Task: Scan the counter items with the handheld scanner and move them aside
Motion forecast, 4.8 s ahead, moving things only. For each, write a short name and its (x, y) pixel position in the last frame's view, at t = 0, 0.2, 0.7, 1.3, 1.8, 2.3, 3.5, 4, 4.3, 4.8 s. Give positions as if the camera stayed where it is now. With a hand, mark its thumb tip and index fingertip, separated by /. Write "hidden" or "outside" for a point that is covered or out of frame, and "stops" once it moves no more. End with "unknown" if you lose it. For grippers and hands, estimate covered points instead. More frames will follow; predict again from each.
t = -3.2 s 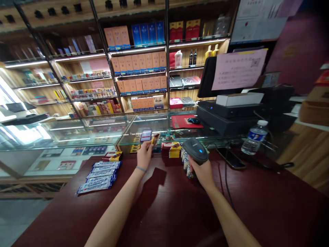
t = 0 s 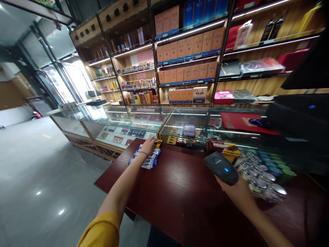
handheld barcode scanner: (222, 168) (220, 168) (224, 168) (227, 172) (213, 176) (211, 180) hidden (300, 168) hidden hidden
red and yellow packet: (157, 142) (157, 142) (158, 141) (176, 144) (176, 146) (175, 147) (183, 146) (215, 137) (224, 145) (225, 143)
left hand: (154, 145)/(157, 140) (155, 146)/(159, 143) (155, 142)/(156, 141) (173, 145)/(172, 146) (173, 149)/(172, 149) (173, 150)/(172, 149) (181, 149)/(180, 146) (212, 144)/(215, 138) (221, 152)/(230, 148) (225, 151)/(234, 148)
right hand: (216, 175)/(219, 166) (216, 175)/(218, 166) (218, 175)/(220, 166) (222, 178)/(226, 169) (215, 187)/(217, 169) (214, 189)/(214, 178) unknown

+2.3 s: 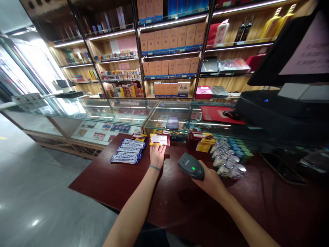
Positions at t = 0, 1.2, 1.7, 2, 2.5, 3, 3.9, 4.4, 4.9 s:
handheld barcode scanner: (191, 167) hidden (256, 149) hidden hidden hidden (257, 149) (228, 150) (203, 155)
red and yellow packet: (159, 139) (167, 139) (196, 128) (203, 135) stops
left hand: (157, 143)/(156, 142) (165, 141)/(164, 139) (192, 135)/(195, 129) (200, 141)/(207, 137) (203, 140)/(210, 137) (201, 140)/(209, 137) (199, 141)/(205, 133) (171, 145)/(174, 139) (140, 144)/(144, 138)

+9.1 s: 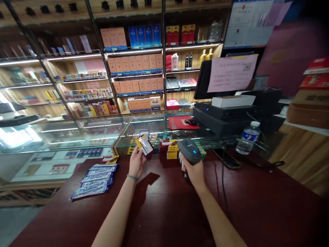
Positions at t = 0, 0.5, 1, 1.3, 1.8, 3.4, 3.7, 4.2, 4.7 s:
handheld barcode scanner: (182, 156) (202, 149) (202, 149) (201, 149) (192, 151) (166, 162) (167, 161) (169, 161) (165, 165)
red and yellow packet: (144, 145) (169, 141) (172, 140) (173, 140) (170, 141) stops
red and yellow packet: (111, 158) (111, 158) (111, 158) (111, 158) (111, 158) (113, 158) (113, 159) (120, 151) (131, 158)
left hand: (143, 148)/(142, 143) (164, 148)/(171, 141) (168, 147)/(174, 142) (171, 148)/(173, 142) (157, 152)/(157, 144) (111, 163)/(116, 158) (108, 163)/(113, 158) (117, 153)/(116, 151) (128, 163)/(126, 163)

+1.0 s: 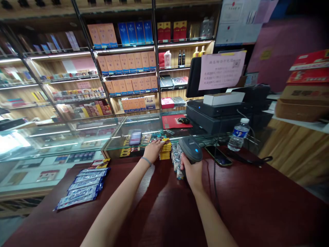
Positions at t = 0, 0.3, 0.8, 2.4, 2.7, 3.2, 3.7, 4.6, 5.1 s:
handheld barcode scanner: (191, 149) (190, 149) (181, 152) (156, 164) (158, 163) (160, 163) (156, 167) (149, 174) (157, 163)
red and yellow packet: (101, 162) (101, 162) (101, 162) (104, 162) (103, 162) (110, 154) (121, 162) (121, 161) (124, 159)
left hand: (160, 148)/(165, 142) (163, 148)/(165, 142) (148, 153)/(148, 145) (102, 167)/(107, 162) (97, 168)/(104, 162) (105, 157)/(105, 154) (119, 166)/(117, 167) (118, 165)/(116, 166) (123, 163)/(120, 159)
right hand: (180, 152)/(185, 158) (180, 153)/(183, 158) (171, 157)/(175, 165) (149, 170)/(155, 169) (151, 171)/(156, 167) (153, 170)/(158, 167) unknown

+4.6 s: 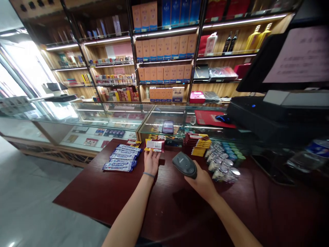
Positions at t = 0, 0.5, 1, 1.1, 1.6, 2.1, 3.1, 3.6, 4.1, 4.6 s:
handheld barcode scanner: (185, 165) (196, 157) (238, 156) (248, 155) (270, 158) (270, 159) (189, 165) (187, 166) (189, 165) (198, 163)
red and yellow packet: (155, 145) (158, 144) (195, 130) (202, 135) (204, 135) (204, 134) (199, 135) stops
blue and white stick sachet: (117, 169) (117, 169) (117, 169) (117, 169) (117, 169) (117, 169) (117, 169) (117, 169) (116, 170) (142, 146)
left hand: (152, 149)/(150, 149) (159, 148)/(155, 144) (192, 138)/(191, 133) (197, 141)/(197, 135) (202, 142)/(207, 138) (199, 141)/(200, 135) (122, 168)/(124, 163) (117, 172)/(124, 161) (117, 169)/(122, 164) (143, 145)/(141, 143)
right hand: (186, 175)/(186, 165) (195, 167)/(197, 155) unknown

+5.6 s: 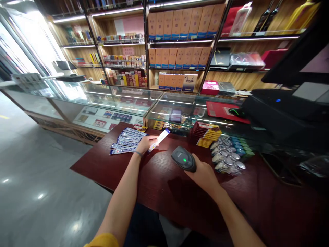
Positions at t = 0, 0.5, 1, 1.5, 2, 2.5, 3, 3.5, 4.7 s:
handheld barcode scanner: (184, 159) (206, 150) (264, 153) (269, 154) (269, 155) (246, 152) (200, 152) (184, 159) hidden
blue and white stick sachet: (159, 139) (168, 135) (210, 153) (217, 149) (222, 148) (191, 156) (191, 156) (191, 156) hidden
blue and white stick sachet: (123, 151) (123, 151) (123, 151) (123, 151) (123, 151) (123, 151) (123, 151) (123, 149) (164, 139)
left hand: (159, 140)/(160, 138) (163, 140)/(165, 134) (187, 151)/(193, 151) (193, 148)/(198, 149) (193, 148)/(198, 148) (172, 144)/(174, 143) (130, 149)/(132, 146) (126, 152)/(128, 148) (161, 139)/(165, 139)
right hand: (186, 168)/(188, 161) (200, 156)/(202, 150) (243, 151)/(241, 160) (249, 151)/(247, 160) (249, 151)/(245, 161) (229, 151)/(227, 160) (192, 159)/(195, 158) (180, 166)/(183, 158) unknown

